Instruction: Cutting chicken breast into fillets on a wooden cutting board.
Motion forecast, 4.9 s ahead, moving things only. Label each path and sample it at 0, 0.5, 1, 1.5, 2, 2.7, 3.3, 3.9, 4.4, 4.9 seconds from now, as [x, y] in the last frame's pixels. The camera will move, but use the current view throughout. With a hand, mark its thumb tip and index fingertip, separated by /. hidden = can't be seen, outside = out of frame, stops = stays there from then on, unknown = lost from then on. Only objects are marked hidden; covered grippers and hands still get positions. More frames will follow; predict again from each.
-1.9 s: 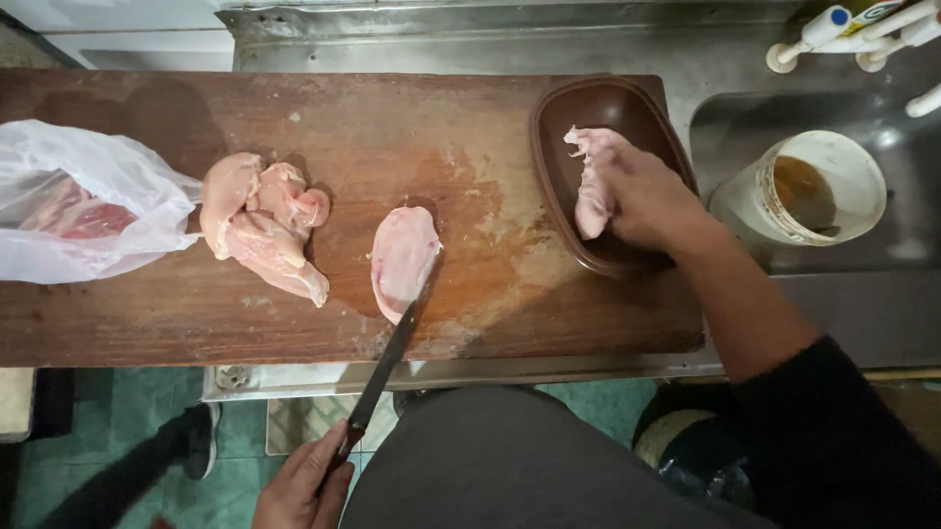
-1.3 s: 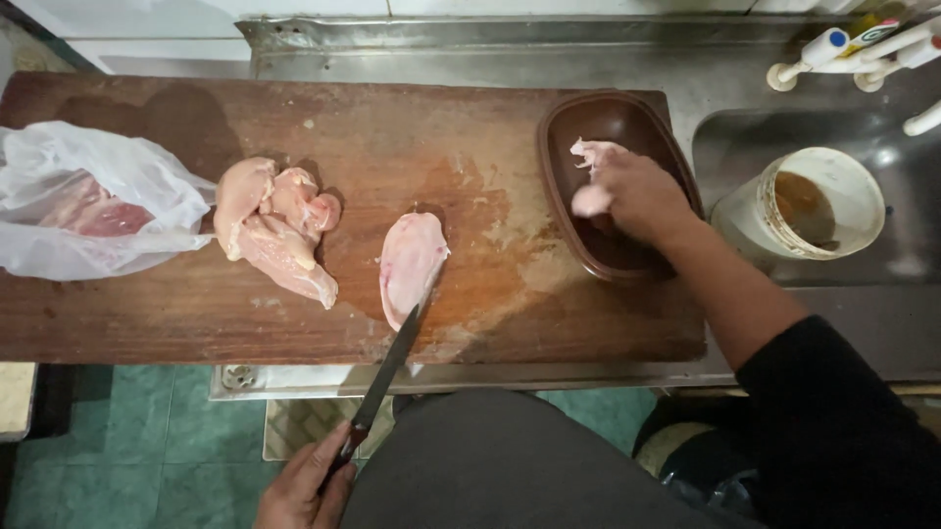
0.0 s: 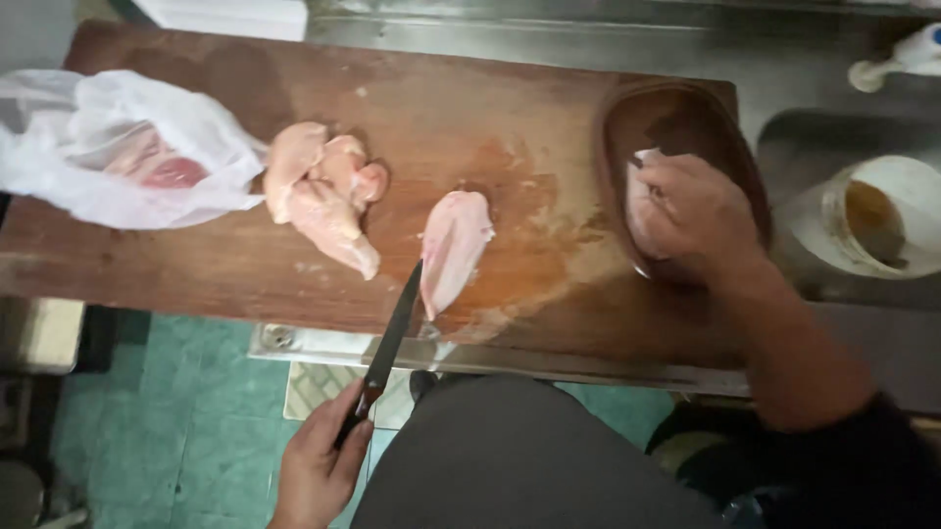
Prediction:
kitchen knife with dark handle: [387, 353] [353, 347] [338, 312] [342, 312] [348, 318] [384, 298] [384, 274] [360, 310] [432, 269] [442, 265]
thin sliced chicken fillet: [644, 203] [674, 210] stops
pale pink chicken breast: [454, 248] [449, 258] [440, 240] [458, 255] [469, 259] [449, 253] [455, 240] [450, 261] [466, 265] [466, 265]
left hand: [366, 426]/[357, 384] [333, 428]/[319, 383] [311, 390]/[303, 344] [313, 390]/[308, 343] [320, 393]/[314, 350] [356, 367]/[351, 321] [352, 344]/[350, 302] [329, 387]/[328, 343] [422, 328]/[414, 291] [433, 325]/[428, 287]
right hand: [620, 219]/[619, 206] [460, 239]/[448, 209] [469, 246]/[452, 219] [470, 245]/[458, 210] [477, 229]/[465, 210] [468, 241]/[469, 228] [455, 287]/[442, 263] [459, 313]/[449, 301] [466, 266]/[477, 211] [468, 262]/[483, 205]

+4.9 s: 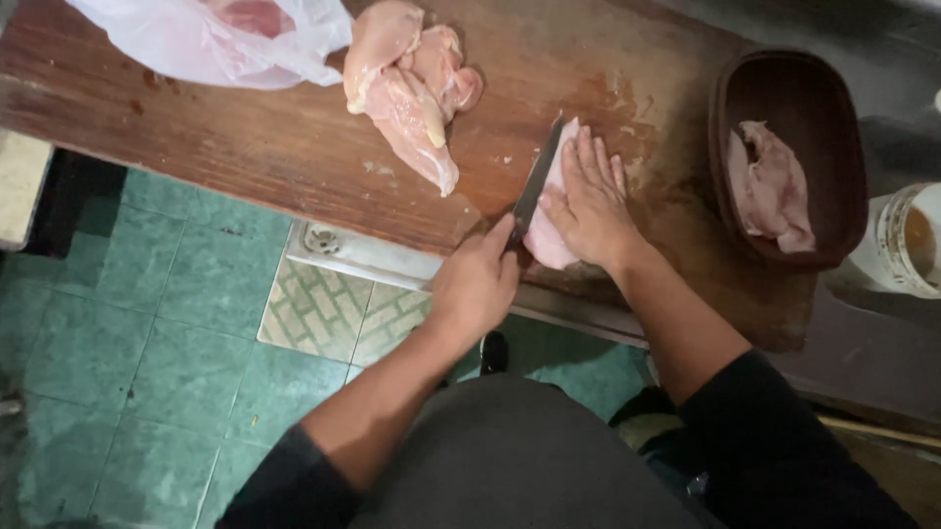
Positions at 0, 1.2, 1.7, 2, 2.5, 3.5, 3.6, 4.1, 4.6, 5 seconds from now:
kitchen knife with dark handle: [532, 191] [528, 244] [529, 249] [532, 254] [526, 279] [507, 304] [521, 279] [571, 266] [565, 316] [565, 331]
pale pink chicken breast: [553, 201] [553, 201] [553, 201] [553, 201] [553, 201] [564, 201] [569, 201] [567, 201] [570, 207] [573, 209]
left hand: [510, 253]/[508, 213] [514, 286]/[515, 249] [515, 284]/[515, 249] [515, 292]/[516, 257] [500, 321]/[515, 290] [461, 391]/[473, 335] [484, 362]/[488, 306] [544, 335]/[547, 284] [537, 394]/[539, 339] [529, 422]/[530, 362]
right hand: [546, 198]/[572, 140] [549, 193]/[580, 134] [551, 206]/[591, 155] [553, 203]/[593, 152] [552, 199]/[594, 148] [608, 210]/[590, 161] [604, 229]/[591, 174] [589, 237]/[597, 184] [595, 236]/[603, 181] [604, 238]/[608, 185]

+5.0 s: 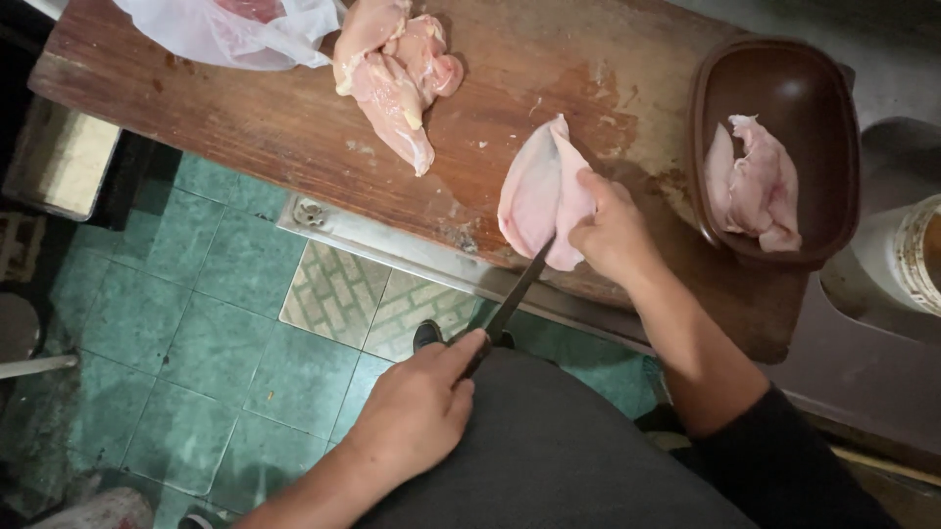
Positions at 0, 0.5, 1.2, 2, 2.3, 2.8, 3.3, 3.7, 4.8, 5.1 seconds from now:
kitchen knife with dark handle: [510, 304] [517, 212] [539, 209] [486, 224] [477, 233] [548, 211] [548, 217] [550, 223] [535, 288] [517, 261]
left hand: [465, 386]/[475, 331] [497, 279]/[496, 235] [526, 280]/[526, 232] [475, 304]/[464, 252] [468, 318]/[456, 262] [526, 276]/[522, 232] [532, 288]/[525, 244] [533, 288]/[529, 247] [501, 362]/[512, 311] [486, 333]/[491, 286]
right hand: [579, 226]/[587, 174] [575, 164]/[571, 145] [575, 166]/[574, 146] [556, 212]/[567, 160] [549, 207]/[566, 151] [550, 208]/[588, 147] [546, 209]/[592, 149] [548, 207]/[592, 145] [567, 197]/[585, 141] [593, 210]/[598, 181]

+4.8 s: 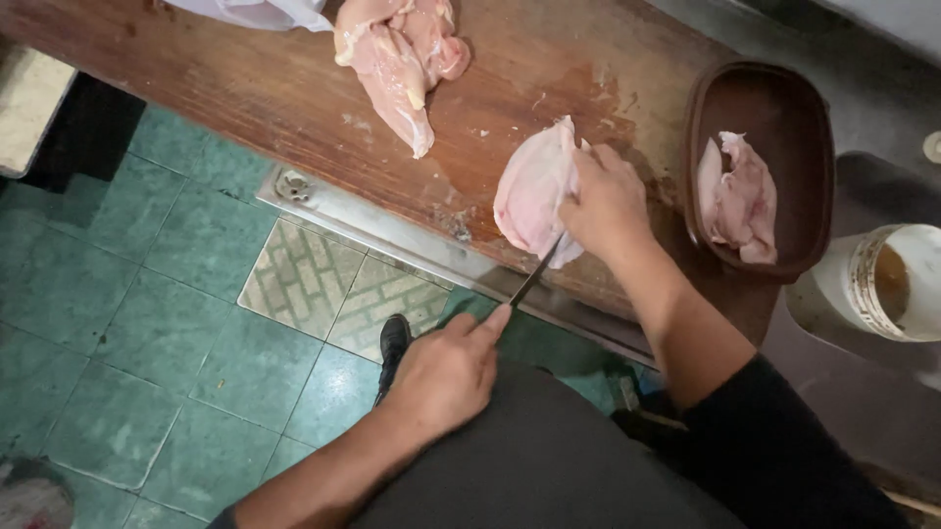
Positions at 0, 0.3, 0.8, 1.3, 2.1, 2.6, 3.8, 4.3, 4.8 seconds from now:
kitchen knife with dark handle: [526, 287] [512, 258] [554, 247] [556, 249] [547, 287] [499, 269] [392, 266] [409, 260] [386, 275]
pale pink chicken breast: [538, 193] [548, 194] [548, 191] [550, 190] [549, 193] [550, 196] [540, 213] [756, 149] [730, 171]
left hand: [487, 359]/[502, 308] [476, 329]/[484, 281] [523, 317]/[526, 273] [523, 317]/[527, 274] [510, 358]/[519, 312] [466, 358]/[468, 304] [366, 347]/[366, 299] [377, 338]/[377, 292] [365, 353]/[367, 308]
right hand: [560, 199]/[582, 144] [583, 215]/[590, 186] [589, 216]/[603, 182] [593, 217]/[596, 182] [592, 220]/[597, 178] [597, 202]/[609, 148] [548, 176]/[557, 163] [811, 99]/[819, 93] [776, 82]/[801, 46]

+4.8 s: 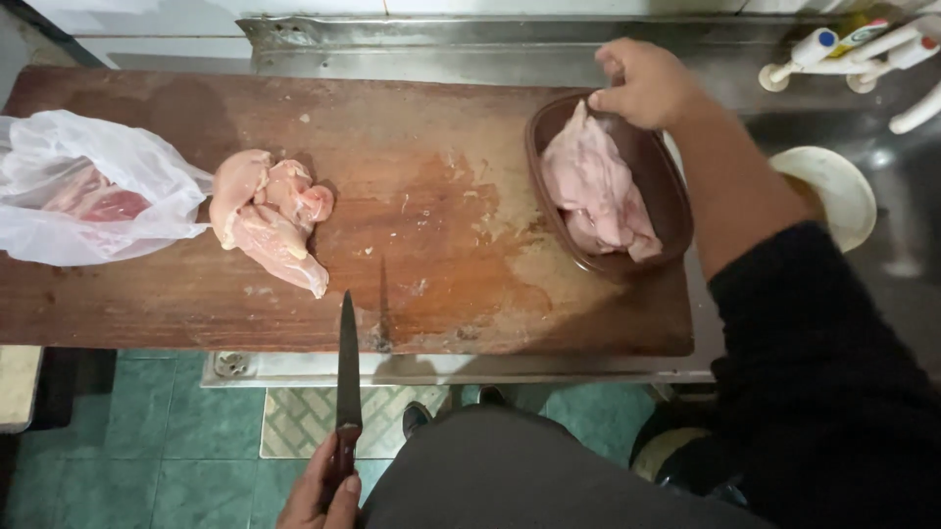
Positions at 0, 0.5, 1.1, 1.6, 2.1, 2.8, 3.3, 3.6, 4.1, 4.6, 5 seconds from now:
kitchen knife with dark handle: [348, 394] [322, 378] [176, 391] [158, 389] [231, 335] [303, 366] [323, 354] [361, 312] [369, 300] [296, 356] [306, 356]
small plump chicken piece: [238, 185] [238, 185] [246, 208] [301, 121] [415, 221] [410, 255] [406, 257] [413, 253] [407, 249] stops
left hand: [353, 476]/[343, 431] [328, 464]/[304, 424] [176, 475]/[156, 436] [156, 476]/[141, 437] [215, 426]/[206, 380] [305, 460]/[285, 417] [297, 437]/[290, 389] [333, 387]/[340, 339] [344, 374]/[353, 326] [258, 451]/[277, 391] [273, 448]/[277, 397]
right hand: [588, 103]/[595, 67] [515, 164]/[518, 145] [251, 217]/[219, 193] [295, 112]/[290, 99] [408, 188]/[410, 175] [429, 281]/[409, 269] [416, 285]/[405, 266] [426, 284]/[411, 267] [416, 286]/[410, 274] [398, 303]/[396, 286] [391, 293]/[388, 273]

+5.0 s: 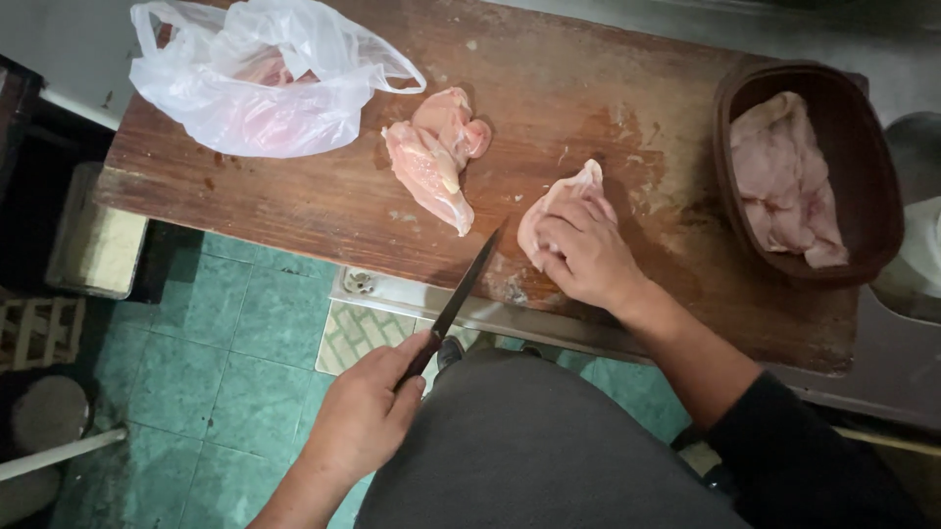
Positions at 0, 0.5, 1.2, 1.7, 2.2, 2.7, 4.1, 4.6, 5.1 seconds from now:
kitchen knife with dark handle: [456, 301] [468, 306] [517, 257] [514, 262] [442, 264] [435, 274] [604, 199] [589, 197] [578, 199]
small plump chicken piece: [560, 213] [560, 214] [565, 219] [564, 219] [550, 217] [580, 238] [584, 202] stops
left hand: [417, 383]/[423, 335] [424, 381]/[435, 333] [474, 332]/[488, 287] [467, 333]/[480, 291] [410, 339]/[414, 294] [404, 348]/[404, 301] [555, 261]/[576, 228] [539, 256]/[566, 227] [525, 261]/[551, 230]
right hand: [539, 255]/[542, 233] [555, 262]/[542, 251] [574, 261]/[580, 237] [586, 189]/[599, 185] [546, 215]/[563, 183] [584, 222]/[572, 193] [584, 244]/[588, 211] stops

